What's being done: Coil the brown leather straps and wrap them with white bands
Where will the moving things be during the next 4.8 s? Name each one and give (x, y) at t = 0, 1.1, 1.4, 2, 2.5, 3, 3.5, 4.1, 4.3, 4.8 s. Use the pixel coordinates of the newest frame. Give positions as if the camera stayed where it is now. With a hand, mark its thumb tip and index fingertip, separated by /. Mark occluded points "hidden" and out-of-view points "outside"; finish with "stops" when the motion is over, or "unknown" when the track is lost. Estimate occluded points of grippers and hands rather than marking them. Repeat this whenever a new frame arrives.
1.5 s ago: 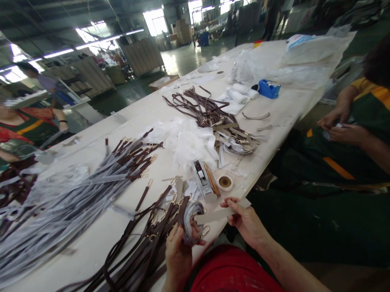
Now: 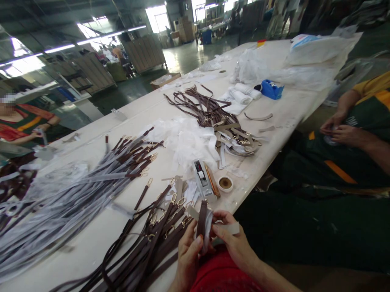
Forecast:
coiled brown leather strap with pale wrapping: (204, 225) (207, 226) (208, 223) (202, 225) (203, 226) (200, 223) (201, 225) (194, 225) stops
white paper band: (225, 230) (201, 230) (209, 239) (212, 240) (203, 226) (198, 227) (198, 230) (199, 234) (200, 236) (206, 239)
left hand: (200, 238)/(200, 220) (202, 243)/(206, 227) (203, 243)/(202, 225) (204, 250)/(202, 228) (199, 236)/(197, 221) (200, 227)/(200, 224) (196, 227)/(199, 227) (199, 242)/(199, 225) (198, 244)/(195, 230) (201, 244)/(202, 231)
right hand: (214, 226)/(213, 217) (211, 234)/(213, 224) (216, 224)/(211, 226) (210, 240)/(203, 231) (208, 226)/(208, 224) (205, 228)/(207, 225) (203, 233)/(201, 235) (200, 235)/(209, 241) (199, 236)/(206, 239) (210, 257)/(200, 243)

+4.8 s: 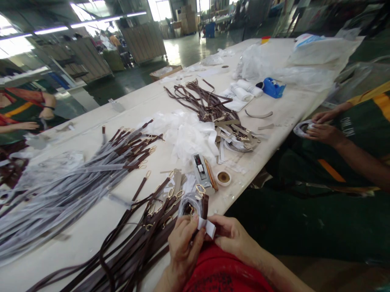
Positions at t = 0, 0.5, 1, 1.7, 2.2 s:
coiled brown leather strap with pale wrapping: (193, 212) (193, 212) (165, 223) (186, 210) (205, 212)
white paper band: (205, 226) (198, 224) (167, 232) (189, 218) (214, 222)
small piece of clear tape: hidden hidden hidden (214, 198) (216, 224)
left hand: (200, 232)/(202, 219) (197, 230)/(198, 219) (165, 235)/(166, 233) (188, 222)/(190, 216) (213, 227)/(209, 216)
right hand: (210, 243)/(200, 230) (201, 226)/(201, 232) (207, 181)/(205, 184) (212, 198)/(216, 203) (217, 223)/(220, 234)

